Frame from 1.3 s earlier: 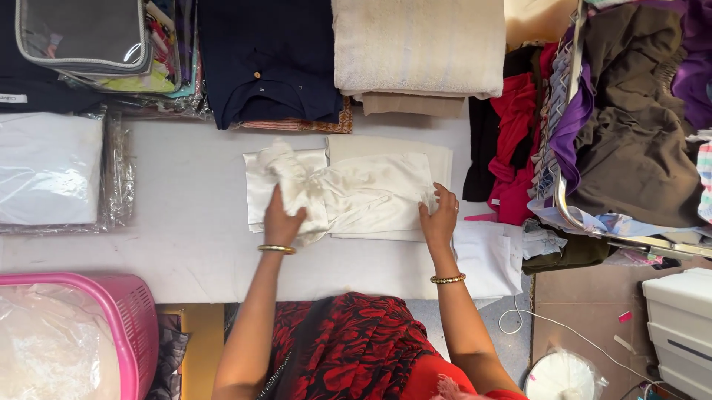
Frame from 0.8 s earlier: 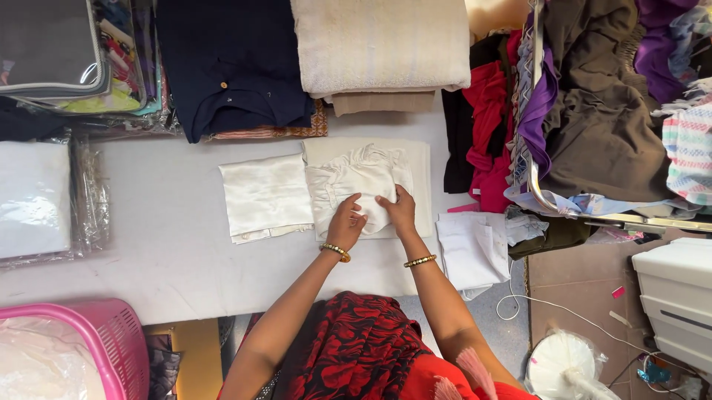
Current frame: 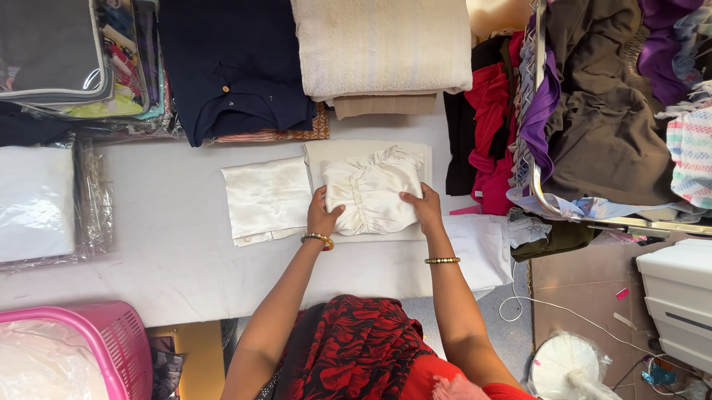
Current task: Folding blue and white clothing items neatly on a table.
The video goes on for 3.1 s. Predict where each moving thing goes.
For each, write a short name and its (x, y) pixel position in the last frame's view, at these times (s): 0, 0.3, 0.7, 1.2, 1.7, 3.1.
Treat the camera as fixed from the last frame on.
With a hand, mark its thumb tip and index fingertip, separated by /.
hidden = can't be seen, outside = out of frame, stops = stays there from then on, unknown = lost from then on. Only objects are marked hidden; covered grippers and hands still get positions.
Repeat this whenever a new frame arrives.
ivory satin blouse with gathers: (373, 194) (369, 193) (345, 195) (345, 195) (345, 195) (369, 186)
small folded white satin garment: (267, 200) (267, 200) (261, 200) (249, 197) (360, 138) (368, 193)
left hand: (344, 207)/(328, 189) (310, 208)/(297, 191) (247, 213)/(218, 209) (253, 216)/(250, 209) (342, 177)/(333, 149) (342, 205)/(324, 190)
right hand: (399, 194)/(404, 186) (399, 201)/(415, 190) (340, 215)/(336, 200) (300, 222)/(281, 205) (413, 179)/(394, 161) (391, 201)/(404, 188)

